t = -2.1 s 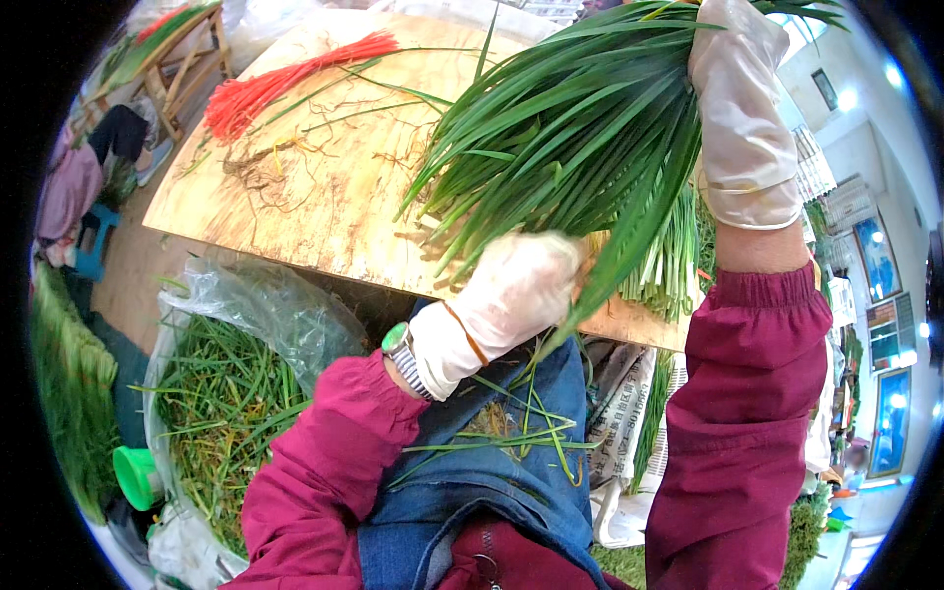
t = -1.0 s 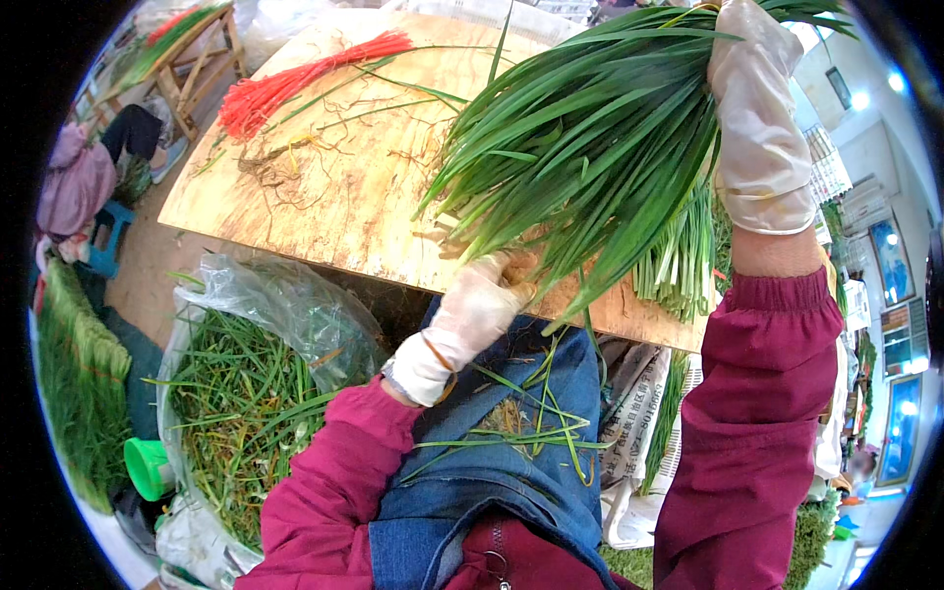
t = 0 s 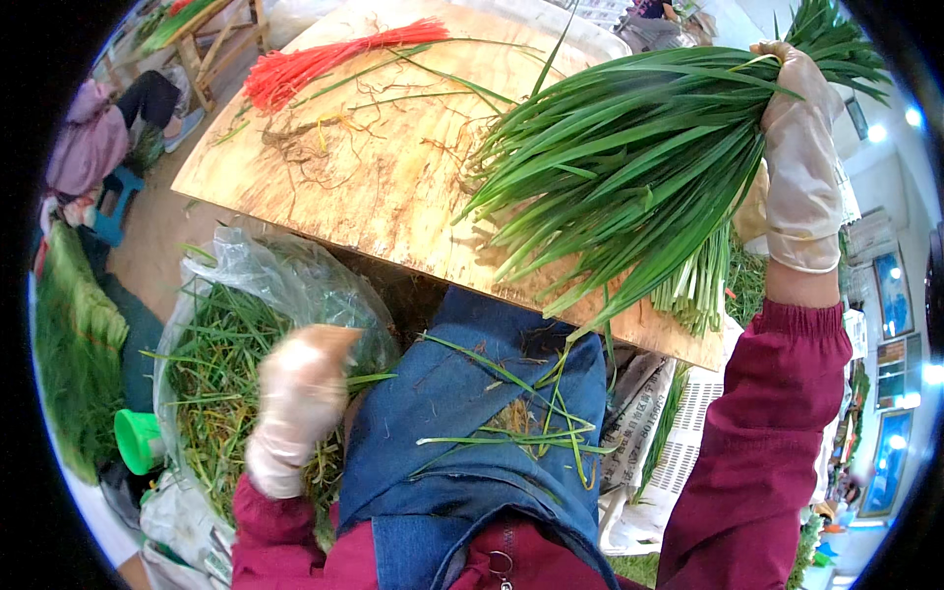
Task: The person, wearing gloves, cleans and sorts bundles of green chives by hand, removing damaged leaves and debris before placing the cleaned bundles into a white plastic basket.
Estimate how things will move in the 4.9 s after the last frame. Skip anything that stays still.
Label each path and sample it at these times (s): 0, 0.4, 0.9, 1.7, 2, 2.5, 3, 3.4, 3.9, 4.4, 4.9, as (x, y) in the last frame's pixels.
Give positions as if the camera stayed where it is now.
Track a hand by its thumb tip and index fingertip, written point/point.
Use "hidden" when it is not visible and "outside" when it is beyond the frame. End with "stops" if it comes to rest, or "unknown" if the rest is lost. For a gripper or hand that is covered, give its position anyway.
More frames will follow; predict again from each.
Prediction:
bunch of green chives: (649, 155) (650, 146) (639, 163) (669, 192) (671, 205) (664, 202) (673, 224) (680, 217) (677, 208) stops
left hand: (336, 358)/(349, 341) (561, 264)/(563, 246) (387, 357)/(393, 349) (468, 220)/(445, 180) (483, 236)/(486, 214) (446, 211)/(449, 213) (228, 350)/(239, 352) (328, 378)/(321, 346) (499, 296)/(453, 255) (512, 313)/(491, 281) (489, 236)/(505, 227)
right hand: (753, 32)/(763, 51) (753, 40)/(764, 60) (797, 67)/(790, 46) (840, 85)/(821, 58) (849, 87)/(828, 57) (842, 90)/(823, 59) (849, 108)/(830, 77) (851, 106)/(832, 79) (858, 107)/(841, 80) stops

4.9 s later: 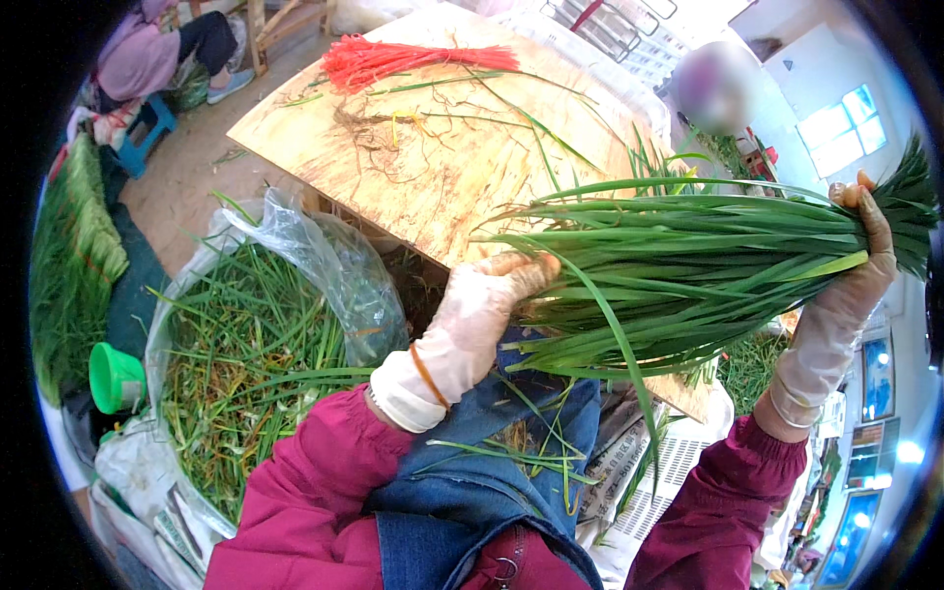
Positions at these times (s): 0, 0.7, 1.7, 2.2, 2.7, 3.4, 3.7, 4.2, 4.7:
bunch of green chives: (701, 270) (702, 275) (709, 298) (703, 299) (703, 308) (760, 297) (708, 296) (718, 336) (729, 363)
left hand: (555, 262)/(563, 257) (169, 366)/(192, 361) (480, 305)/(487, 291) (496, 314)/(500, 313) (436, 355)/(429, 319) (560, 249)/(577, 250) (119, 293)/(109, 287) (551, 380)/(581, 318) (526, 205)/(554, 103)
right hand: (859, 201)/(849, 176) (837, 207)/(832, 191) (856, 251)/(850, 229) (852, 248)/(847, 226) (863, 263)/(858, 239) (881, 253)/(876, 219) (870, 252)/(865, 218) (876, 313)/(877, 295) (882, 343)/(885, 318)

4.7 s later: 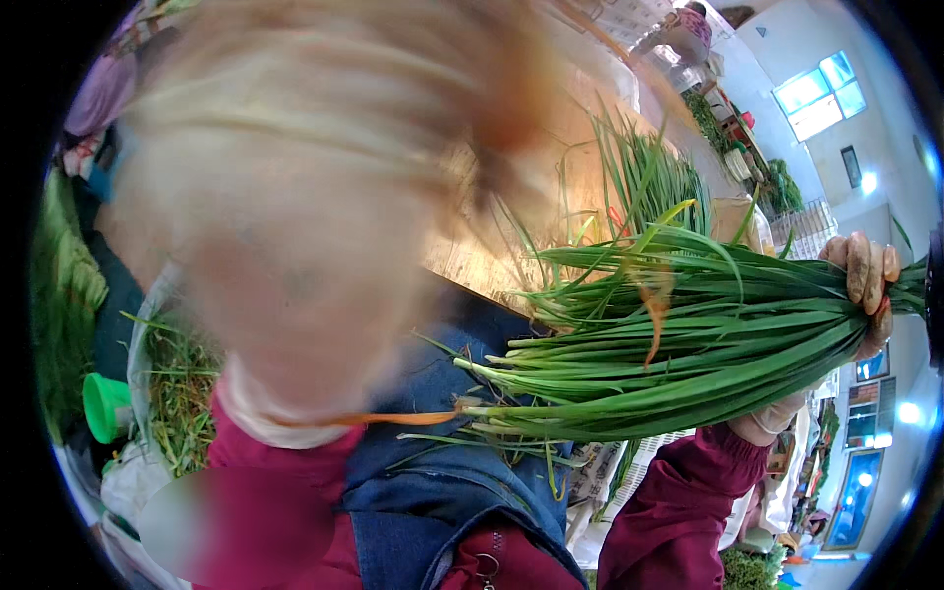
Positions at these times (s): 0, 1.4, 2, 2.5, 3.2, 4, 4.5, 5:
bunch of green chives: (708, 332) (685, 341) (684, 358) (655, 346) (679, 363) stops
left hand: (302, 180)/(344, 18) (163, 324)/(164, 316) (513, 418)/(515, 399) (345, 432)/(342, 422) (528, 383)/(530, 360) (528, 387)/(530, 361) (524, 381)/(528, 374) (233, 387)/(227, 381)
right hand: (887, 306)/(888, 276) (872, 332)/(873, 306) (871, 340)/(871, 321) (837, 339)/(839, 318) (834, 356)/(842, 336) (833, 362)/(839, 338) (837, 363)/(842, 339) (838, 349)/(841, 334)

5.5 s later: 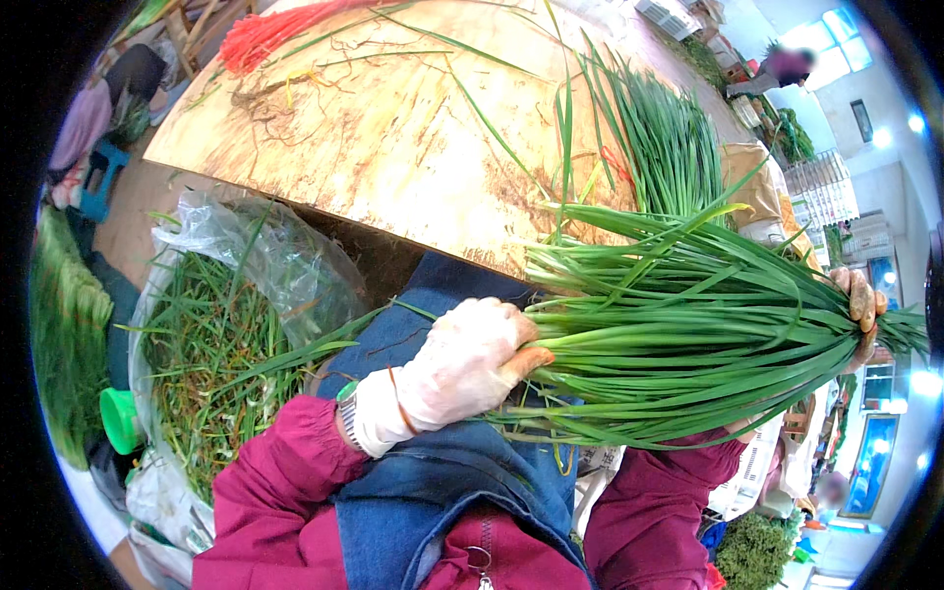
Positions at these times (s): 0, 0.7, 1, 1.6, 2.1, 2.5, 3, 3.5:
bunch of green chives: (705, 332) (698, 340) (705, 346) (689, 348) (698, 370) (685, 411) (642, 396) (647, 406)
few loose chive leaves: (558, 133) (558, 133) (558, 133) (558, 133) (573, 142) (542, 169) (135, 323) hidden
left hand: (533, 360)/(526, 335) (554, 339)/(550, 325) (609, 330)/(608, 319) (232, 357)/(224, 344) (627, 213)/(550, 173) (496, 236)/(491, 201) (142, 396)/(137, 381) (386, 401)/(390, 357)
right hand: (871, 335)/(877, 312) (861, 354)/(871, 330) (860, 360)/(872, 338) (861, 357)/(871, 341) (862, 400)/(872, 382) (885, 441)/(882, 444) (892, 414)/(890, 417) (898, 427)/(898, 427)

